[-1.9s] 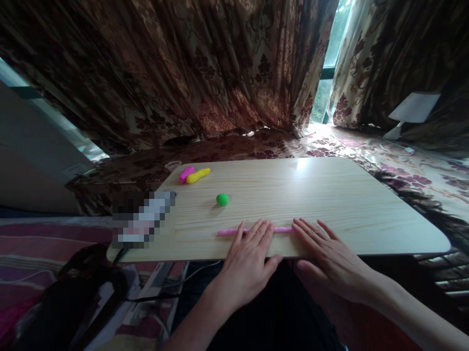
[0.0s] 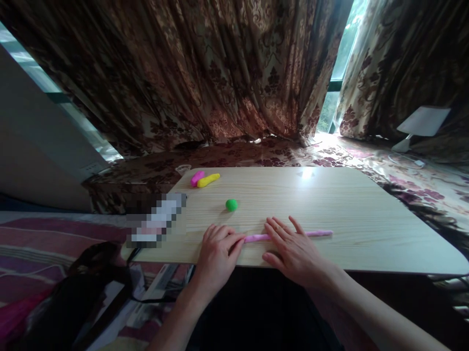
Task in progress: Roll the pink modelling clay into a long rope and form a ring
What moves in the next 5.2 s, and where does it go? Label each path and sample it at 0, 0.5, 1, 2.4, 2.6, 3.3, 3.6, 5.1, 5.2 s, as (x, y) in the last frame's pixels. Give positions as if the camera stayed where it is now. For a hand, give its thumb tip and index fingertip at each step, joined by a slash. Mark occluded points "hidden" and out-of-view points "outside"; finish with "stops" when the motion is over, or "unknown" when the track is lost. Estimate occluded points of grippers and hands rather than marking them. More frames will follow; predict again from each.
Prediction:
light pink modelling clay rope: (279, 236) (285, 240) (285, 242) (285, 241) (283, 245) (283, 244) (286, 240) (281, 241) (281, 239)
left hand: (242, 241)/(248, 237) (276, 264)/(269, 231) (276, 275)/(270, 237) (256, 266)/(251, 233) (257, 278)/(251, 240) (258, 269)/(250, 233) (285, 279)/(274, 237) (244, 250)/(248, 237) (243, 249)/(248, 242)
right hand: (268, 260)/(265, 230) (291, 265)/(288, 232) (294, 268)/(290, 234) (295, 270)/(290, 237) (295, 271)/(290, 237) (297, 269)/(290, 237) (297, 270)/(290, 237) (278, 275)/(271, 239) (277, 275)/(271, 239)

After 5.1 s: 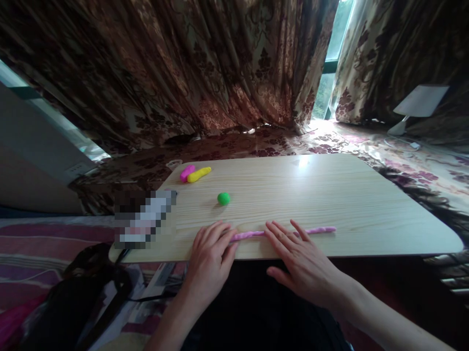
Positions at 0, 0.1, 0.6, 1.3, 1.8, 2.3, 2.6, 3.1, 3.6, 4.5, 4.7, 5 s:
light pink modelling clay rope: (274, 233) (274, 231) (278, 243) (276, 232) (277, 220) (277, 231) (276, 228) (278, 234) (278, 230) (276, 226) stops
left hand: (236, 244)/(240, 231) (235, 243)/(241, 236) (238, 246)/(244, 238) (243, 243)/(249, 236) (239, 229)/(246, 227) (263, 242)/(269, 228) (262, 244)/(267, 229) (260, 244)/(265, 229) (258, 240)/(261, 226) (241, 238)/(246, 232) (242, 233)/(246, 229) (243, 229)/(247, 220)
right hand: (271, 267)/(264, 232) (271, 268)/(264, 232) (271, 278)/(263, 237) (279, 233)/(272, 215) (321, 222)/(313, 222) (288, 253)/(282, 225) (285, 256)/(282, 224) (282, 262)/(281, 226) unknown

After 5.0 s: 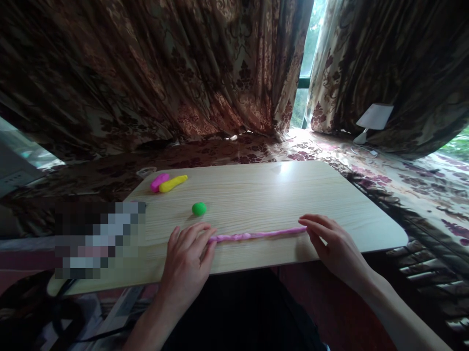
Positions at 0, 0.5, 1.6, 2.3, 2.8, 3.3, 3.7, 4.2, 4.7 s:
light pink modelling clay rope: (253, 236) (254, 240) (254, 251) (257, 230) (256, 237) (255, 236) (256, 236) (260, 244) (259, 245)
left hand: (216, 242)/(221, 232) (244, 254)/(251, 237) (240, 254)/(245, 237) (220, 241)/(227, 234) (221, 249)/(226, 235) (221, 257)/(228, 249) stops
right hand: (307, 230)/(294, 221) (282, 256)/(282, 225) (282, 271)/(282, 234) (305, 223)/(298, 221) (264, 245)/(254, 227) (240, 271)/(243, 235) (240, 277)/(243, 236) (243, 290)/(242, 243) (244, 299)/(244, 248)

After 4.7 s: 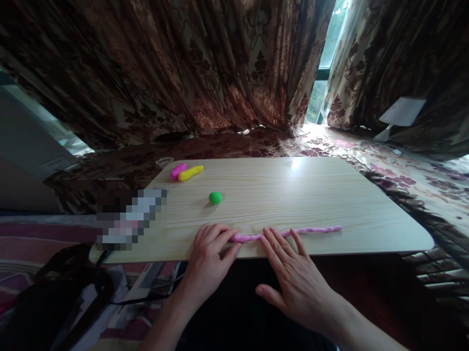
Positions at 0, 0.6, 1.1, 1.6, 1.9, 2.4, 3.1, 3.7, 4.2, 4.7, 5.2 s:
light pink modelling clay rope: (274, 235) (270, 225) (270, 229) (269, 225) (269, 226) (272, 225) (275, 224) (272, 228) (271, 225) (274, 225) (271, 230)
left hand: (237, 244)/(243, 236) (238, 246)/(242, 230) (238, 246)/(239, 227) (237, 246)/(240, 228) (234, 238)/(240, 232) (261, 237)/(263, 219) (273, 249)/(265, 222) (275, 258)/(264, 226) (242, 229)/(235, 201) (253, 238)/(244, 212) (257, 247)/(245, 217)
right hand: (259, 283)/(260, 237) (255, 265)/(259, 225) (257, 268)/(259, 227) (280, 221)/(274, 202) (317, 222)/(308, 216) (304, 225)/(293, 217) (292, 234)/(283, 220) unknown

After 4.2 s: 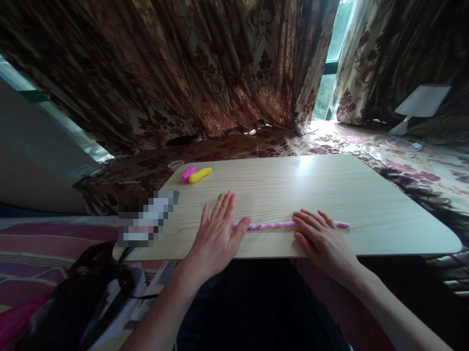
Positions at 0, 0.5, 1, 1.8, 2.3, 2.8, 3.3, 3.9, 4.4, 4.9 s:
left hand: (251, 229)/(244, 202) (263, 238)/(252, 213) (266, 248)/(254, 217) (268, 246)/(254, 217) (270, 254)/(255, 221) (267, 263)/(256, 224) (242, 253)/(235, 223) (246, 250)/(236, 221) (266, 256)/(257, 225) (266, 249)/(255, 220)

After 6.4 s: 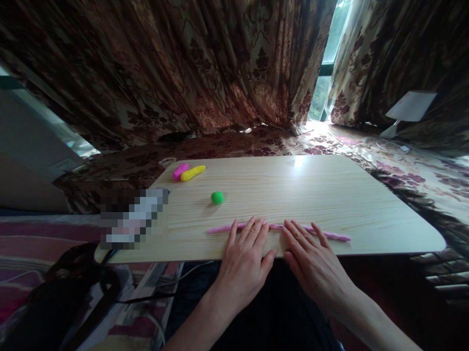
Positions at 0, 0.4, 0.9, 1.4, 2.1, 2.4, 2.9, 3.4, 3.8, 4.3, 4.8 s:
light pink modelling clay rope: (276, 226) (276, 225) (274, 221) (276, 225) (277, 226) (278, 228) (271, 233) (278, 209) (279, 210) (273, 210) (273, 210)
left hand: (275, 249)/(273, 224) (275, 249)/(271, 223) (271, 245)/(269, 221) (238, 226)/(242, 221) (284, 250)/(282, 221) (275, 247)/(278, 219) (231, 229)/(233, 232) (230, 232)/(241, 226) (234, 242)/(246, 243) (266, 239)/(272, 240) (272, 244)/(275, 243)
right hand: (286, 247)/(278, 225) (283, 251)/(278, 226) (287, 241)/(281, 220) (332, 220)/(325, 218) (305, 251)/(296, 224) (309, 245)/(299, 222) (321, 220)/(317, 225) (331, 223)/(315, 221) (326, 237)/(321, 242) (290, 241)/(281, 240) (287, 244)/(282, 243)

